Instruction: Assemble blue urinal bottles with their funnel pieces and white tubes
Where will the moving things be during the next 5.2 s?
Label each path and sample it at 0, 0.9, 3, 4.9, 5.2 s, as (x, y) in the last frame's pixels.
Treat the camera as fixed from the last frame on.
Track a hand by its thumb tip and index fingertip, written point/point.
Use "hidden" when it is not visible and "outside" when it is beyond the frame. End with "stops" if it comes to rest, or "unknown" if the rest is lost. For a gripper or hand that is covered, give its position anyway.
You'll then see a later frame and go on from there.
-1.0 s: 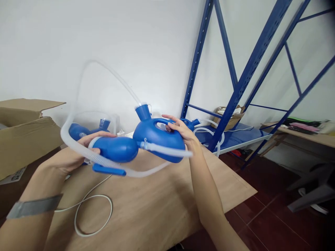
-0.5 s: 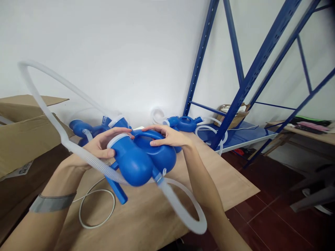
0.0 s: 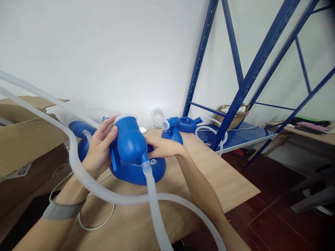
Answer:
blue urinal bottle: (140, 169) (142, 157) (143, 142) (132, 146) (132, 146)
bulb-shaped blue funnel piece: (131, 140) (133, 122) (136, 126) stops
white corrugated tube: (76, 164) (85, 177) (180, 188) stops
blue urinal bottle: (186, 124) (186, 124) (186, 124) (192, 109) (190, 102)
white corrugated tube: (208, 128) (208, 128) hidden (201, 119) (203, 111)
left hand: (119, 126)/(118, 118) (129, 139)/(116, 138) (130, 151)/(140, 143) (152, 193)/(164, 187) (152, 192)/(165, 186)
right hand: (140, 158)/(133, 152) (148, 139)/(143, 118) unknown

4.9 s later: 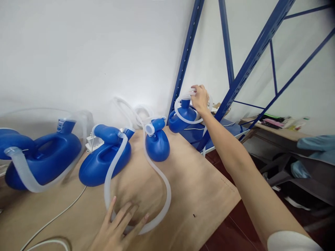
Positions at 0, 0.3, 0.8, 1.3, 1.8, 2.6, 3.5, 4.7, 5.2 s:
blue urinal bottle: (181, 119) (178, 111) (163, 77) (186, 234) outside outside (95, 244) (90, 250) (96, 239)
white corrugated tube: (188, 121) (191, 113) (196, 93) (204, 140) (179, 204) (123, 250) (172, 182) (173, 173) (174, 171)
narrow blue funnel piece: hidden hidden hidden hidden hidden hidden hidden (222, 145) (212, 136)
left hand: (130, 223)/(146, 213) (130, 223)/(146, 212) (133, 227)/(147, 214) (114, 206)/(129, 189) (124, 201)/(132, 186) (95, 202)/(99, 164) (126, 186)/(120, 165) (125, 185)/(127, 165) (124, 186)/(125, 165)

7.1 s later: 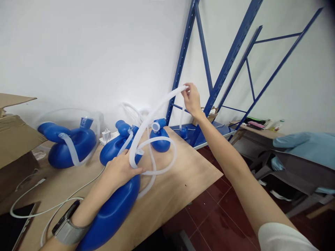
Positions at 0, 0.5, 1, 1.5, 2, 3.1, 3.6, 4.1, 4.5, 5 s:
blue urinal bottle: (113, 208) (111, 209) (104, 208) (90, 227) (93, 226) stops
white corrugated tube: (174, 150) (152, 105) (157, 115) (148, 234) outside outside outside (180, 249) outside outside
narrow blue funnel piece: (184, 132) (177, 151) (176, 160) (174, 161) (209, 189) (214, 192) (206, 187) (172, 161) (179, 163) (179, 163)
small white funnel cap: hidden hidden (173, 168) (189, 180) (221, 204) (193, 167) stops
left hand: (143, 165)/(139, 149) (144, 167)/(137, 144) (139, 162)/(132, 144) (135, 185)/(138, 158) (140, 183)/(135, 163) (135, 178)/(126, 176) (133, 175)/(115, 180) (134, 173)/(116, 179) (131, 171)/(118, 171) (134, 174)/(115, 177)
right hand: (182, 88)/(182, 86) (184, 62)/(182, 54) (175, 140)/(174, 126) (175, 178)/(171, 164) (162, 174)/(157, 155) (128, 177)/(126, 156) (194, 174)/(199, 166) (165, 149)/(168, 143) (199, 137)/(197, 139) (138, 186)/(138, 161)

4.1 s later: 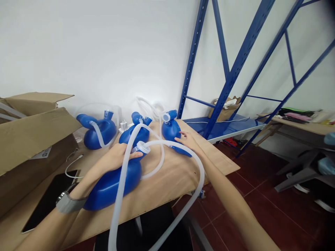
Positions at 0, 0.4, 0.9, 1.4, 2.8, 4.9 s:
white corrugated tube: (181, 213) (198, 218) (198, 218) (200, 226) (195, 208) (189, 211)
left hand: (144, 152)/(130, 156) (142, 151)/(132, 151) (144, 153)/(129, 155) (143, 154)/(127, 152) (140, 158)/(138, 142) (142, 157)/(136, 150)
right hand: (175, 138)/(178, 133) (210, 126)/(209, 129) (147, 162)/(147, 143) (131, 162)/(135, 144) (147, 129)/(141, 132) (162, 126)/(160, 133)

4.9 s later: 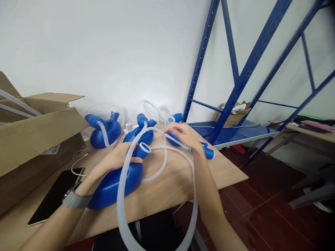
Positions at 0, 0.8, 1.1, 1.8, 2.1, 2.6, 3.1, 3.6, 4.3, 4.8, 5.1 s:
blue urinal bottle: (114, 183) (102, 182) stops
white corrugated tube: (193, 223) outside (95, 172) (92, 167) (92, 166) (84, 175) (84, 187) (98, 187) (102, 188) stops
narrow blue funnel piece: (206, 151) (201, 144) (187, 146) (183, 152) (185, 156) (187, 158) (186, 159) (185, 155) (182, 153) stops
small white funnel cap: (214, 155) (213, 150) (200, 151) (194, 156) (197, 160) (199, 160) (199, 160) (197, 153) (195, 153) (194, 152) (204, 151)
left hand: (145, 160)/(140, 152) (155, 159)/(161, 148) (181, 157)/(181, 140) (168, 151)/(168, 146) (165, 156)/(172, 152) (170, 160)/(170, 158) (173, 161)/(172, 159) (171, 159)/(172, 161) (172, 157)/(171, 156) stops
right hand: (167, 129)/(165, 136) (200, 149)/(209, 145) (193, 150)/(187, 148) (190, 154)/(188, 159) (194, 156)/(190, 158) (197, 156)/(195, 162) (197, 156)/(193, 160) (193, 146)/(192, 149) (192, 146)/(190, 146) (191, 146)/(191, 145) (200, 145)/(200, 144)

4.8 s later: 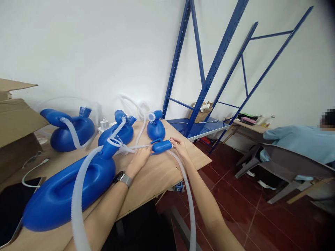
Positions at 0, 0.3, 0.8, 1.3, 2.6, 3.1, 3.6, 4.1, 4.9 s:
white corrugated tube: (77, 195) (75, 196) (66, 195) (59, 191) (55, 183) (51, 189) (52, 188) (55, 190) (64, 193)
small white funnel cap: (173, 144) (181, 143) hidden hidden hidden hidden hidden hidden hidden
left hand: (152, 152)/(151, 152) (152, 151)/(150, 151) (150, 150)/(150, 151) (152, 151)/(150, 151) (147, 153)/(150, 154) (151, 153)/(151, 150) (149, 153)/(149, 152) (145, 152)/(149, 152) (143, 151)/(147, 147)
right hand: (170, 139)/(170, 139) (178, 138)/(177, 137) (157, 155)/(160, 139) (159, 153)/(161, 140) (160, 152)/(161, 141) (161, 151)/(161, 140) (161, 152)/(161, 141) (161, 152)/(162, 140) (161, 150)/(166, 139)

